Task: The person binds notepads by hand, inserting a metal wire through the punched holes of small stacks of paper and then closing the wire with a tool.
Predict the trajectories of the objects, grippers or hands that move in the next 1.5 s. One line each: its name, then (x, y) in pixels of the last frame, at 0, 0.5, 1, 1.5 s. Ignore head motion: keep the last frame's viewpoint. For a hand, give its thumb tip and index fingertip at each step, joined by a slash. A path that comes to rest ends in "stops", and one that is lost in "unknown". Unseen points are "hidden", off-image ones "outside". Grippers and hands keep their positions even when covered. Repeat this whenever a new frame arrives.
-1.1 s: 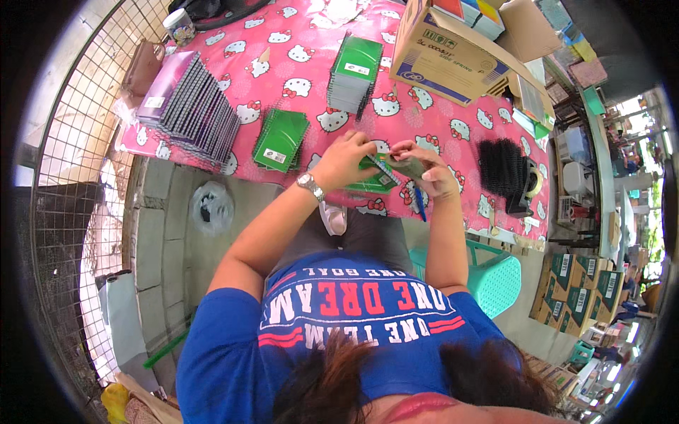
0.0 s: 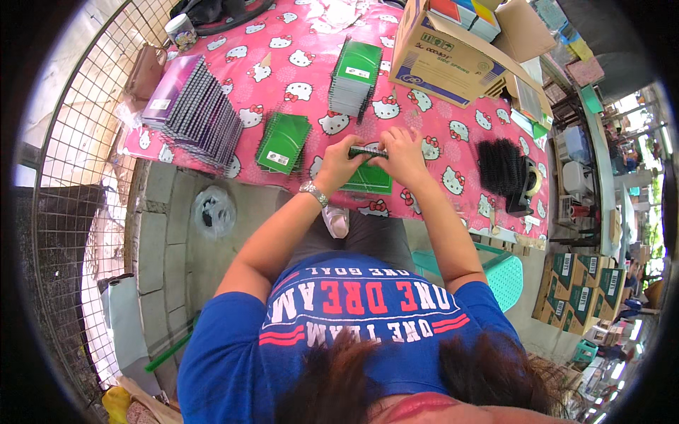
blue-handled pliers: (431, 197) (431, 197) (415, 197) (375, 183)
right hand: (374, 155)/(379, 147) (371, 165)/(369, 153) (413, 206)/(428, 189) (367, 199)/(382, 170)

